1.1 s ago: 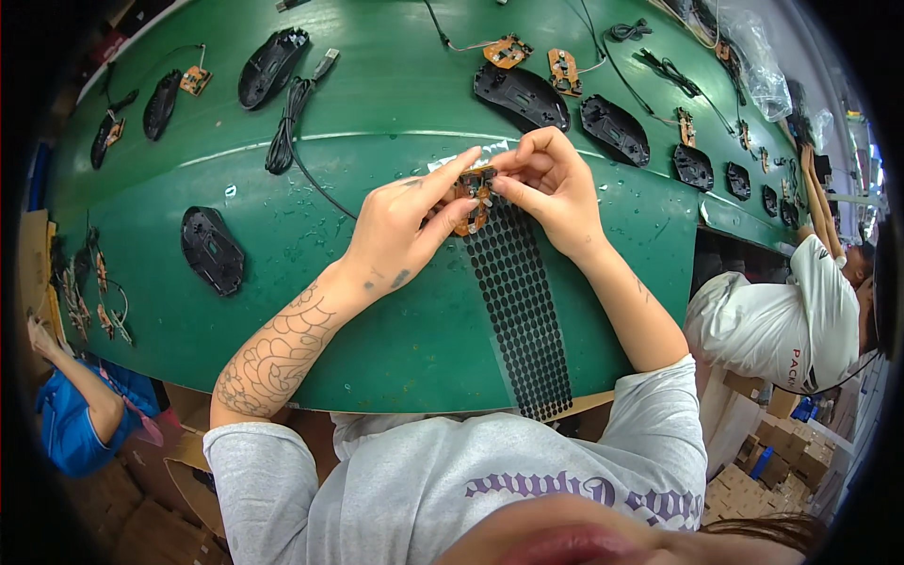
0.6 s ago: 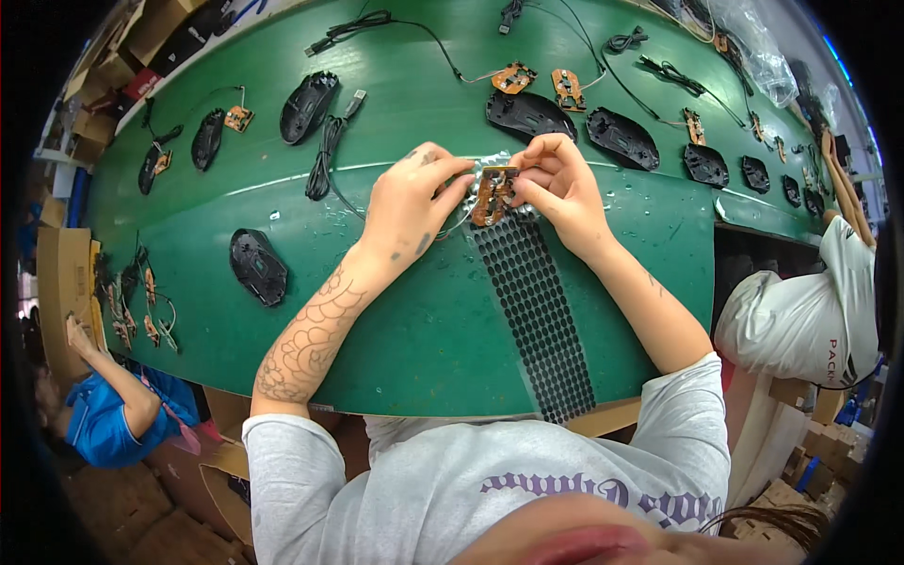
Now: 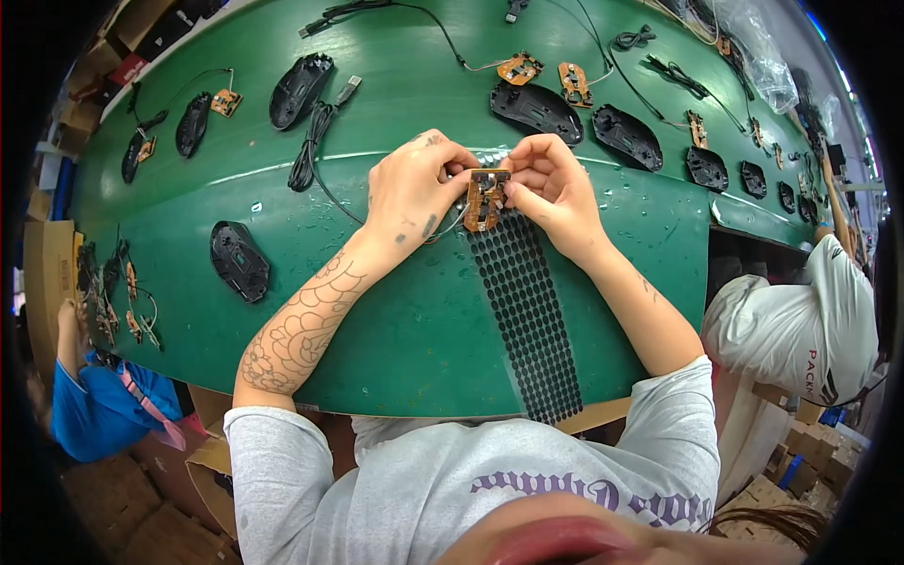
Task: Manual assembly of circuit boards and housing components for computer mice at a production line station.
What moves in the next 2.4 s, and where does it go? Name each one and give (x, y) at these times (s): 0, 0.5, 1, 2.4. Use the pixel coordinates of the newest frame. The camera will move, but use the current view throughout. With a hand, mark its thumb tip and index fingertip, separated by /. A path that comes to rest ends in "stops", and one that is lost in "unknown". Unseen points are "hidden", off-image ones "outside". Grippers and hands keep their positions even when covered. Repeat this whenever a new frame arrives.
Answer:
left hand: (454, 181)/(462, 171) (450, 185)/(464, 172) (451, 166)/(457, 155) (447, 183)/(438, 173)

